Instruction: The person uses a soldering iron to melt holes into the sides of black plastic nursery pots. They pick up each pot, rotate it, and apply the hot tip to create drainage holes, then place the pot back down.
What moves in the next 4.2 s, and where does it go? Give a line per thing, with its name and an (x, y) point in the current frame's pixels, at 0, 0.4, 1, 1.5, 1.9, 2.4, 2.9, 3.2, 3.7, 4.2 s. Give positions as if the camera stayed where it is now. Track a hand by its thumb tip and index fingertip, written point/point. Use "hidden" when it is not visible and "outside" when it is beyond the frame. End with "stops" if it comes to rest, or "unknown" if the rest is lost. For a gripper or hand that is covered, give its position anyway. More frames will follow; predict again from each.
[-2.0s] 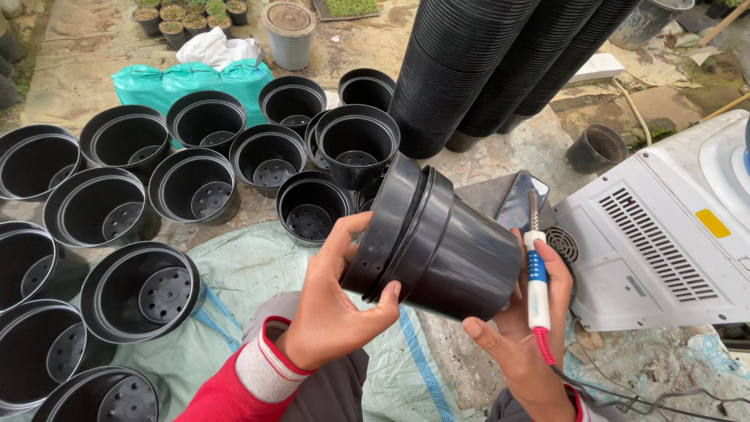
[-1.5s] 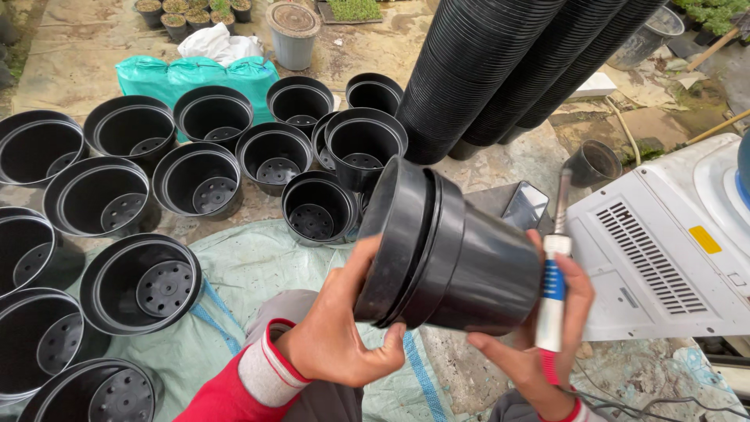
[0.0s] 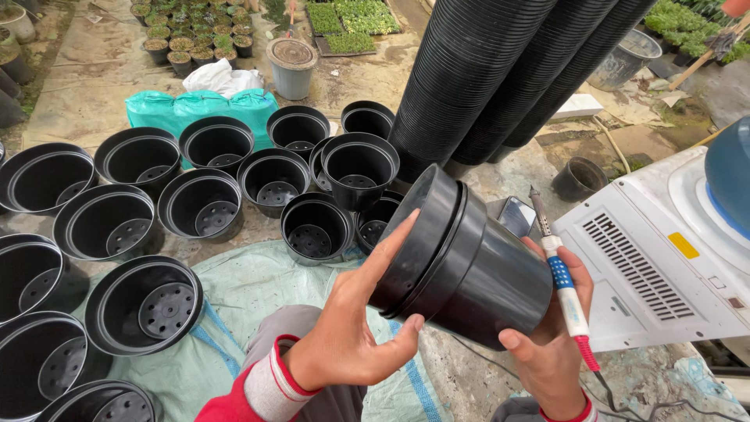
white and blue soldering iron: (560, 272) (540, 268) (618, 312) (603, 371) (626, 318) (586, 288) (645, 339) (624, 345) (625, 341) (619, 341)
worn gray-black plastic pot: (416, 240) (399, 236) (381, 251) (411, 283) (458, 282) (495, 278) (440, 246) stops
black plastic nursery pot: (483, 272) (459, 275) (431, 285) (412, 348) (426, 348) (470, 341) (427, 307) stops
left hand: (413, 323)/(419, 225) (415, 294)/(412, 245) (396, 265)/(401, 237) (412, 316)/(418, 286) (455, 329)/(452, 303) (482, 326)/(469, 291) (432, 277)/(435, 252) (435, 273)/(432, 255) stops
right hand: (504, 328)/(558, 249) (509, 298)/(541, 246) (614, 301)/(601, 298) (621, 360)/(596, 368) (597, 301)/(597, 295) (573, 258)/(561, 273) (641, 314)/(626, 330) (618, 309)/(612, 328) (614, 306)/(613, 326) (605, 306)/(607, 325)

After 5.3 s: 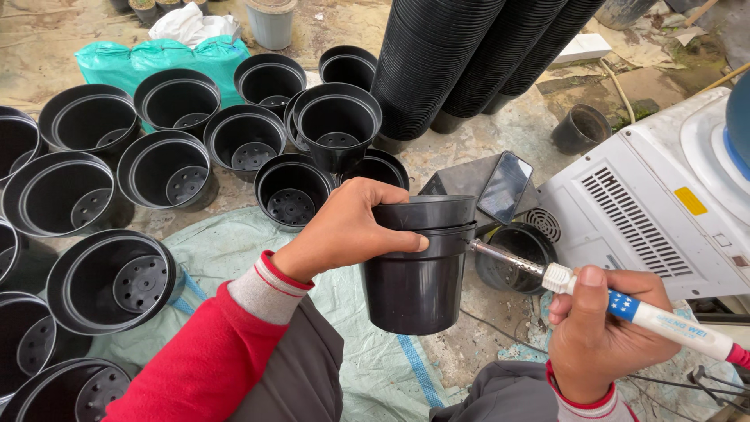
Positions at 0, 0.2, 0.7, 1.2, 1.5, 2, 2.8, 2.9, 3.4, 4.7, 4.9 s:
white and blue soldering iron: (612, 300) (609, 302) (600, 308) (580, 318) (693, 342) (576, 236) (594, 238) (628, 241) (571, 356) (597, 226) (592, 234)
worn gray-black plastic pot: (424, 212) (424, 213) (423, 216) (419, 219) (423, 215) (462, 241) (471, 242) (463, 228) (414, 176) (486, 239) (494, 244)
black plastic nursery pot: (415, 280) (414, 280) (415, 287) (414, 288) (423, 289) (457, 330) (457, 327) (456, 305) (427, 249) (483, 331) (476, 332)
left hand: (420, 243)/(418, 225) (418, 243)/(405, 234) (415, 250)/(400, 243) (410, 252)/(402, 246) (399, 252)/(390, 245) (405, 288)/(395, 267) (442, 323)/(435, 268) (439, 304)/(428, 255) (421, 247)/(403, 213) (432, 313)/(423, 264) (428, 303)/(438, 236)
right hand: (596, 263)/(590, 287) (595, 267)/(589, 292) (578, 271)/(579, 294) (558, 283)/(565, 298) (696, 321)/(679, 311) (590, 229)/(563, 221) (612, 234)/(583, 220) (644, 251)/(620, 220) (600, 354)/(583, 329) (626, 239)/(585, 210) (624, 249)/(582, 234)

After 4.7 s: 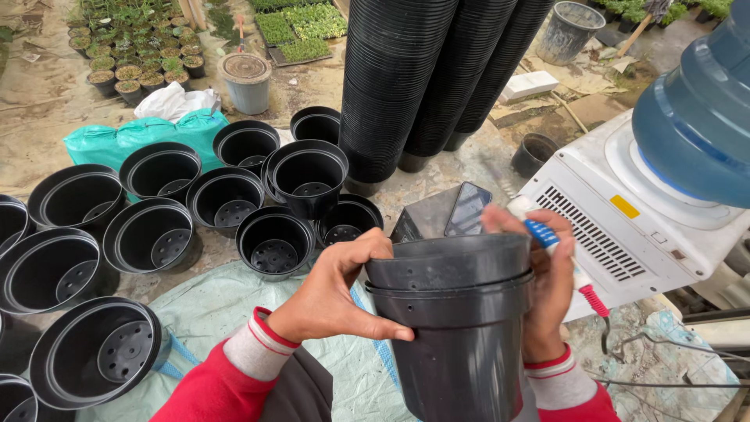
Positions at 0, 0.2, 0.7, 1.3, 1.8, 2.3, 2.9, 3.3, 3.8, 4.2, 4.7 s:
white and blue soldering iron: (545, 237) (540, 245) (531, 275) (636, 267) (575, 305) (598, 268) (548, 268) (581, 288) (571, 302) (567, 300) (561, 301)
worn gray-black plastic pot: (448, 261) (453, 265) (453, 249) (416, 222) (391, 210) (435, 231) (449, 249) (387, 215) (368, 211) stops
black plastic nursery pot: (457, 348) (449, 350) (476, 315) (447, 265) (414, 269) (436, 302) (439, 327) (417, 275) (402, 269) (401, 274) (402, 278)
left hand: (406, 337)/(392, 291) (399, 327)/(401, 263) (473, 338)/(492, 282) (438, 284)/(454, 234) (411, 262)/(410, 207) (427, 289)/(428, 225) (438, 307)/(431, 238) (422, 271)/(431, 230) (415, 260)/(411, 213) stops
right hand: (570, 245)/(533, 224) (566, 254)/(532, 246) (525, 297)/(518, 285) (641, 294)/(622, 261) (612, 297)/(584, 303) (569, 278)/(586, 257) (487, 303)/(523, 257) (589, 291)/(595, 283) (560, 275)/(563, 288) (548, 274)/(549, 283) (545, 276)/(548, 283)

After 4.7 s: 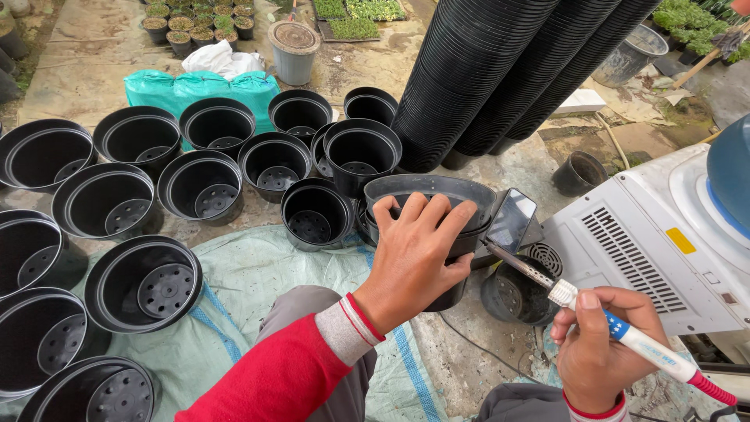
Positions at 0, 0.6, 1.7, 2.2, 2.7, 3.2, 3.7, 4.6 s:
white and blue soldering iron: (602, 319) (603, 316) (595, 326) (577, 328) (614, 301) (599, 274) hidden hidden
worn gray-black plastic pot: (429, 202) (431, 200) (439, 204) (437, 204) (457, 179) (413, 174) (308, 262) (329, 306)
black plastic nursery pot: (450, 267) (449, 264) (443, 268) (435, 269) (464, 240) (517, 245) (539, 246) (483, 248)
left hand: (467, 257)/(472, 207) (467, 258)/(474, 209) (468, 265)/(476, 223) (463, 267)/(471, 222) (457, 246)/(421, 201) (348, 182)/(354, 186) (321, 282)/(318, 276) (429, 319)/(444, 303)
right hand: (591, 292)/(590, 300) (587, 287)/(586, 297) (575, 294)/(583, 301) (563, 303)/(572, 308) (604, 290)/(602, 265) (528, 295)/(589, 244) (631, 305)/(593, 263) (571, 257)/(529, 243)

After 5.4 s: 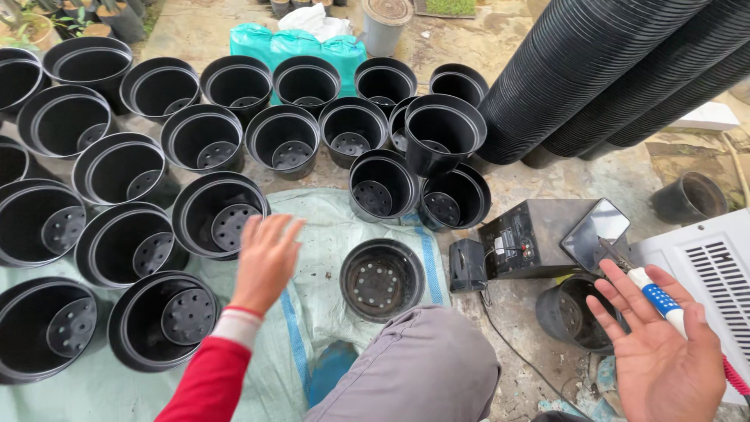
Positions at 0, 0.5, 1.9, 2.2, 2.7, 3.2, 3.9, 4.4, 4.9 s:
white and blue soldering iron: (659, 299) (663, 306) (700, 340) (692, 335) (691, 334) (699, 340) (721, 350) (668, 338) outside
worn gray-black plastic pot: (382, 279) (382, 279) (382, 279) (382, 279) (382, 279) (398, 325) (396, 274) (333, 265) (494, 158)
black plastic nursery pot: (444, 131) (444, 131) (381, 285) (377, 279) (334, 233) (332, 281) (332, 281) (335, 290) (527, 225)
left hand: (300, 246)/(302, 221) (385, 222)/(390, 212) (364, 328)/(372, 319) (366, 313)/(373, 309) (346, 279)/(344, 264) (367, 385)/(389, 362) (377, 331)/(396, 315) (332, 308)/(336, 293) (457, 244)/(437, 184)
right hand: (697, 301)/(647, 270) (696, 312)/(653, 280) (717, 348)/(690, 311) (709, 345)/(683, 307) (707, 344)/(680, 306) (716, 347)/(689, 309) (739, 362)/(714, 324) (695, 339)/(668, 318) outside

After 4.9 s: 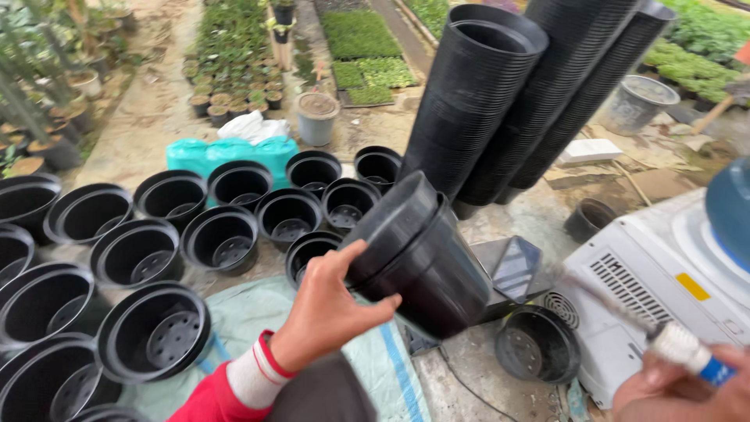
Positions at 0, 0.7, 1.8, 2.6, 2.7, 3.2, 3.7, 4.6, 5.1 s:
white and blue soldering iron: (697, 360) (571, 311) (586, 398) (568, 396) (573, 396) (560, 396) (561, 394) (547, 384) (549, 385)
worn gray-black plastic pot: (389, 225) (457, 299) (404, 259) stops
black plastic nursery pot: (434, 275) (477, 358) (430, 317) stops
left hand: (389, 305)/(362, 252) (407, 374)/(417, 319) (407, 321)/(384, 286) (410, 323)/(384, 293) (409, 322)/(384, 293) (411, 323)/(385, 294) (409, 326)/(384, 296) (409, 329)/(385, 305) (410, 330)/(385, 304)
right hand: (732, 346)/(714, 341) (515, 363)/(544, 301) (582, 371)/(579, 384) (554, 368)/(557, 375) (559, 367)/(562, 374) (544, 371)/(551, 376) (541, 366)/(549, 373) (522, 352)/(537, 368) (532, 357)/(541, 371)

